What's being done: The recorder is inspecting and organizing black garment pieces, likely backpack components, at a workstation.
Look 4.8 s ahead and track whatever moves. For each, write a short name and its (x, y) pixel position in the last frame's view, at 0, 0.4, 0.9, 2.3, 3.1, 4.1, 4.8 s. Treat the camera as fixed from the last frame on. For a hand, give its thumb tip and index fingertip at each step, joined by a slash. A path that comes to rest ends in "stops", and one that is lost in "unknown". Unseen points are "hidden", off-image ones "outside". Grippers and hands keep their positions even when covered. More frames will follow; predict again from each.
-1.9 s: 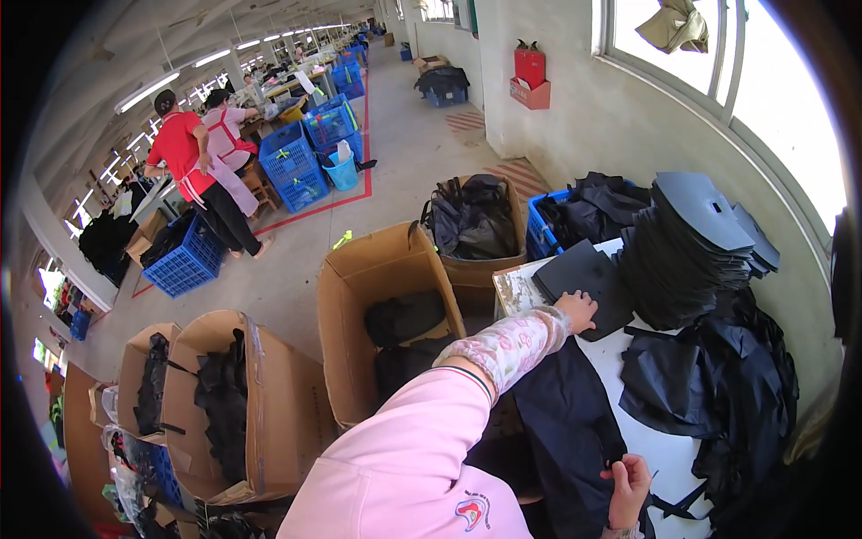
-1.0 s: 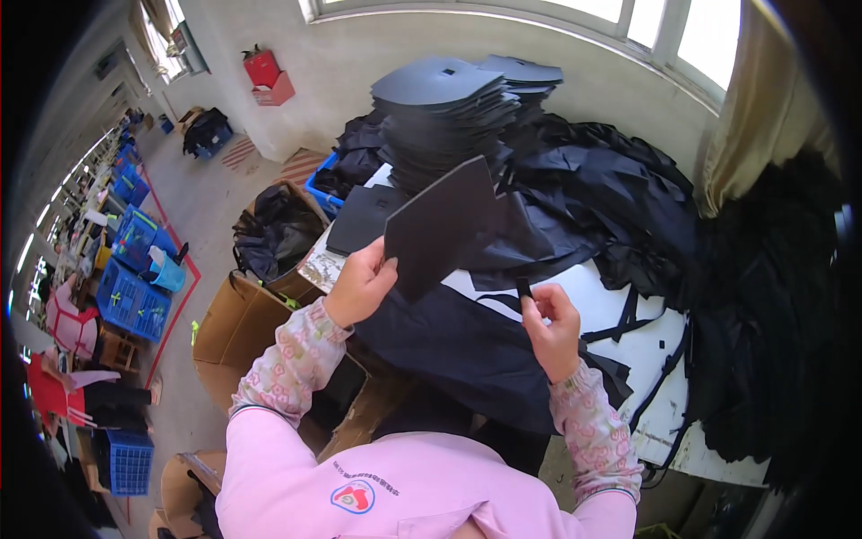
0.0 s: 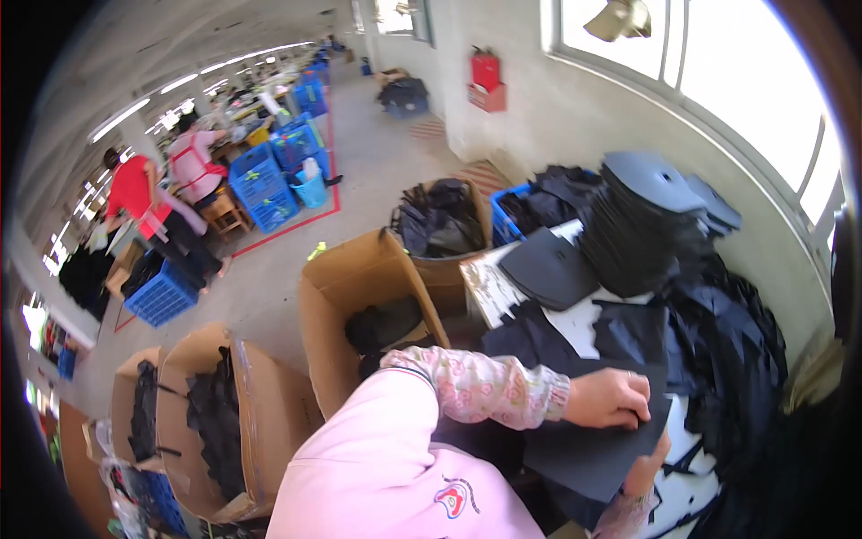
dark gray foam panel with slot: (595, 438) (611, 417) (593, 469) (602, 472) (595, 469) (629, 475) (629, 475)
black fabric piece with strap: (539, 357) (630, 480) (570, 410) (582, 426) (587, 398) (558, 416) (558, 416)
black fabric piece with strap: hidden hidden hidden hidden (712, 404) (645, 347) (624, 324)
left hand: (630, 427)/(642, 415) (632, 398)/(646, 397) (516, 230)/(519, 231) (611, 454)/(638, 451) (556, 480)/(603, 463) (677, 315)/(690, 311) (622, 266)/(645, 249)
right hand: (637, 426)/(642, 409) (629, 440)/(626, 411) (636, 466)/(641, 450) (630, 476)/(656, 459) (592, 483)/(624, 456) (640, 390)/(681, 363) (676, 371)/(697, 356)

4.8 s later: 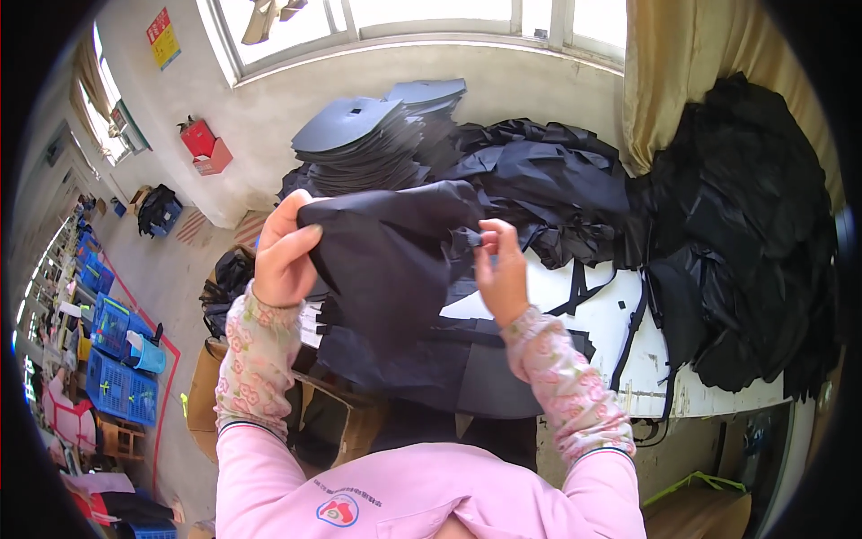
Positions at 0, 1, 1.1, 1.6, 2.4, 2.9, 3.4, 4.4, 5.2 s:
black fabric piece with strap: (388, 263) (473, 317) (471, 316) (499, 297) (482, 289) (429, 315) (420, 396) (424, 364) (408, 354)
left hand: (308, 236)/(318, 205) (462, 288)/(461, 277) (463, 281)/(460, 266) (452, 262)/(472, 250) (495, 298)/(481, 262) (357, 281)/(357, 270) (306, 349)/(298, 338) (380, 314)/(382, 289) (342, 288)/(334, 275)
right hand: (483, 250)/(488, 223) (517, 278)/(491, 249) (533, 281)/(508, 253) (550, 278)/(534, 263) (513, 286)/(522, 262) (533, 351)/(537, 346) (565, 384)/(558, 379) (480, 347)/(469, 304) (451, 324)/(452, 325)

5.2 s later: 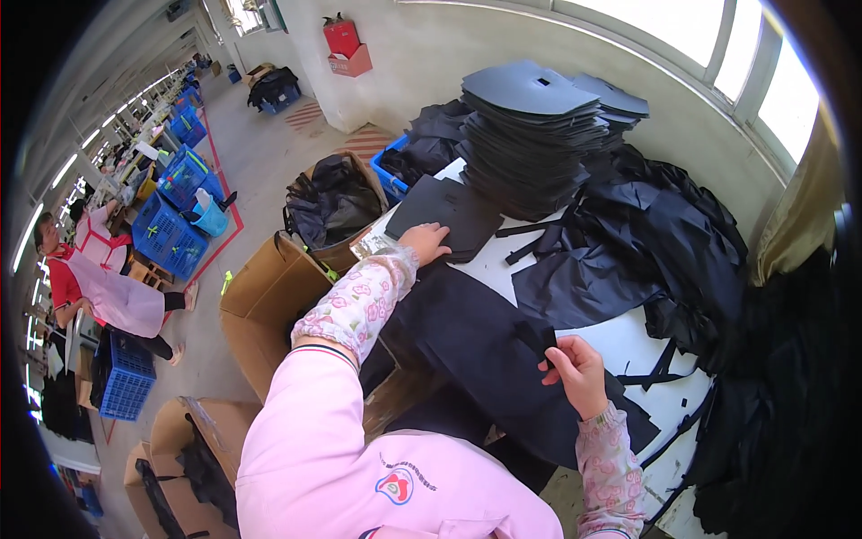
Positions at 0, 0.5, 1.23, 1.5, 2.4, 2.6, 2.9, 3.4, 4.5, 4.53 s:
dark gray foam panel with slot: (447, 217) (499, 209) (569, 372) (549, 393) (576, 414) (578, 415) (571, 418) (573, 415) (566, 410) (566, 410)
black fabric piece with strap: (492, 353) (501, 364) (470, 341) (547, 408) (487, 349) (482, 362) (479, 370) (483, 373) (487, 362) (487, 362)
black fabric piece with strap: hidden hidden hidden hidden hidden hidden hidden (685, 322) (656, 302) (653, 309)
left hand: (449, 249)/(446, 231) (451, 236)/(468, 212) (490, 394)/(539, 368) (554, 360)/(568, 347) (501, 282)/(508, 255) (581, 378)/(595, 361) (570, 392)/(595, 381) (583, 396)/(619, 379) (636, 324)/(654, 264) (639, 319)/(657, 266)
right hand: (552, 351)/(551, 350) (575, 340)/(578, 342) (577, 351)/(579, 341) (579, 361)/(573, 355) (600, 404)/(607, 373) (595, 408)/(615, 369) (595, 410)/(614, 372) (596, 406)/(616, 371) (672, 283)/(680, 279) (669, 286)/(677, 279)

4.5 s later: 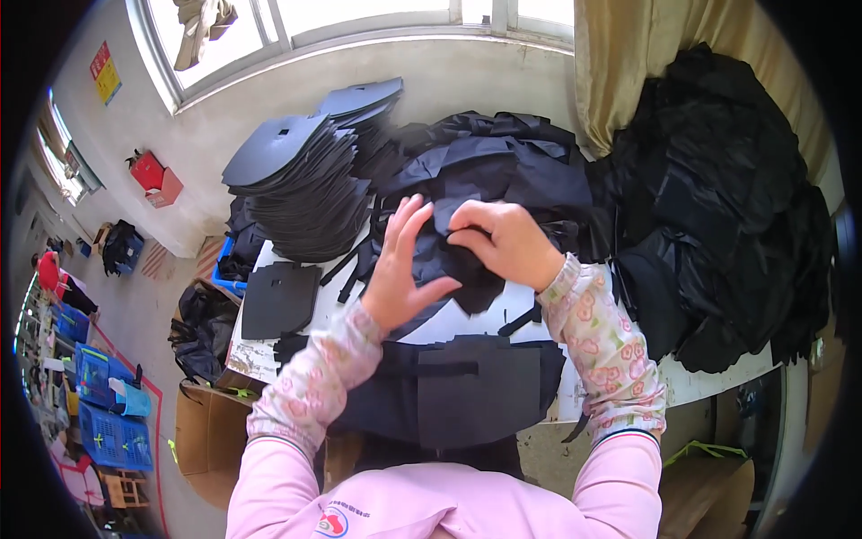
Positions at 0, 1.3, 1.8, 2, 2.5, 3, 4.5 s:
black fabric piece with strap: (458, 267) (436, 292) (397, 308) (447, 299) (405, 355) (395, 445) (426, 392)
left hand: (453, 283)/(434, 229) (413, 283)/(416, 268) (392, 290)/(389, 267) (431, 299)/(429, 269) (321, 308)/(314, 293) (272, 416)/(278, 400) (344, 376)/(333, 365)
right hand: (458, 237)/(463, 224) (478, 287)/(480, 263) (436, 297)/(455, 262) (475, 294)/(476, 262) (496, 379)/(470, 366) (492, 456)/(486, 445) (515, 363)/(518, 351)

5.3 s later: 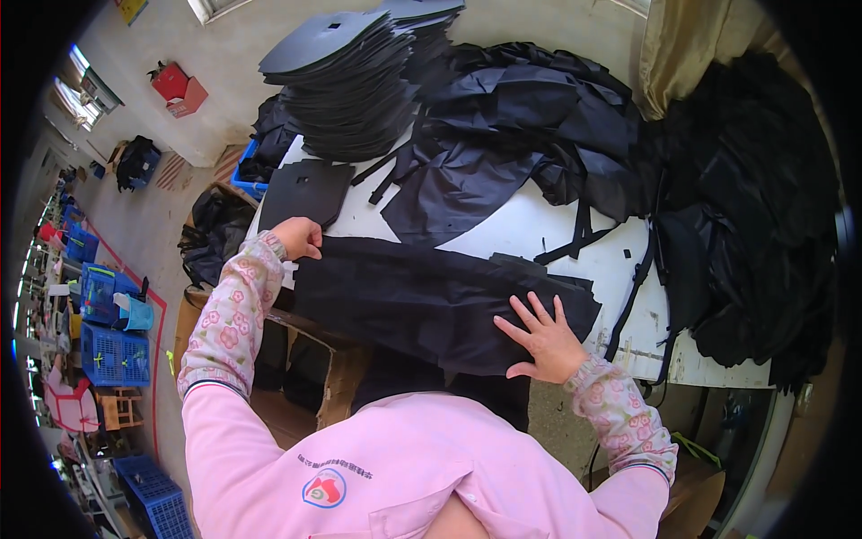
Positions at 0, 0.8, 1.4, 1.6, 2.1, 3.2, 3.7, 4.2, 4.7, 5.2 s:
dark gray foam panel with slot: (306, 194) (302, 197) (302, 194) (328, 164) (435, 279) (503, 320) (504, 321) (502, 320) (513, 314) (511, 323)
black fabric piece with strap: (438, 307) (394, 310) (397, 301) (413, 298) (510, 329) (417, 300) (425, 318) (432, 314) (419, 304) (419, 304)
black fabric piece with strap: hidden hidden hidden hidden hidden hidden hidden (576, 180) (569, 179) (519, 162)
left hand: (318, 259)/(315, 247) (329, 213)/(311, 196) (302, 209)/(303, 193) (301, 201)/(308, 181) (404, 297)/(415, 240) (309, 227)/(302, 216) (488, 302)/(514, 278) (500, 297)/(535, 265) (481, 361)/(513, 317) (492, 211)/(478, 143)
right hand: (509, 376)/(499, 320) (432, 253)/(425, 241) (429, 252)/(429, 253) (441, 229)/(445, 229) (452, 245)/(449, 237) (534, 291)/(523, 258) (526, 305)/(524, 252) (527, 300)/(523, 254) (564, 201)/(575, 192) (556, 138)/(555, 127)

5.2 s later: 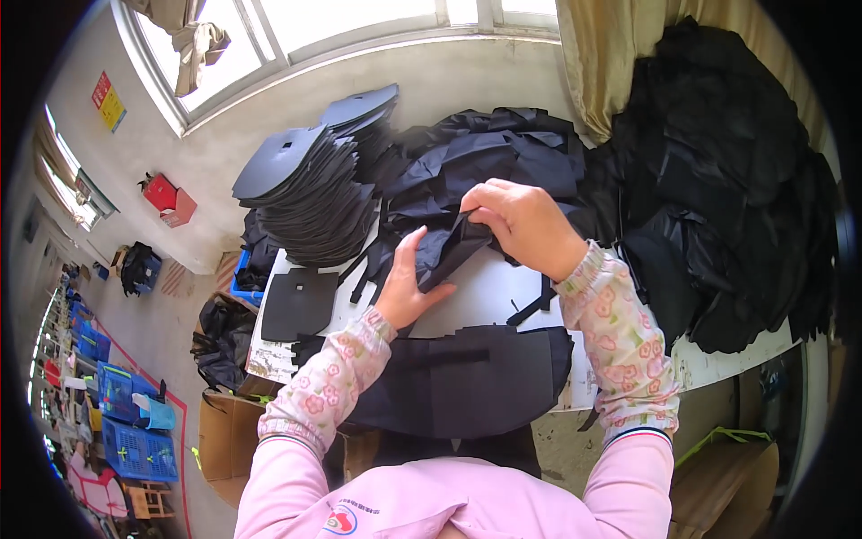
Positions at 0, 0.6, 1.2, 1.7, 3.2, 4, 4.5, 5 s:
dark gray foam panel with slot: (299, 303) (299, 303) (299, 303) (299, 303) (288, 307) (312, 288) (411, 371) (411, 372)
black fabric piece with strap: (451, 249) (494, 316) (396, 311) (411, 420) (383, 391) (402, 388) (480, 400) (483, 406)
left hand: (452, 292)/(426, 233) (465, 280)/(471, 238) (286, 293)/(284, 274) (293, 393)/(284, 371) (346, 309)/(322, 293) (281, 309)/(285, 292) (385, 410)/(395, 377) (397, 349)/(394, 342)
right hand: (482, 215)/(478, 206) (498, 264)/(521, 274) (548, 372)/(543, 362) (542, 386)/(535, 370) (411, 360)/(410, 353) (414, 318)/(419, 316) (421, 338)/(417, 332) (437, 362)/(425, 355)

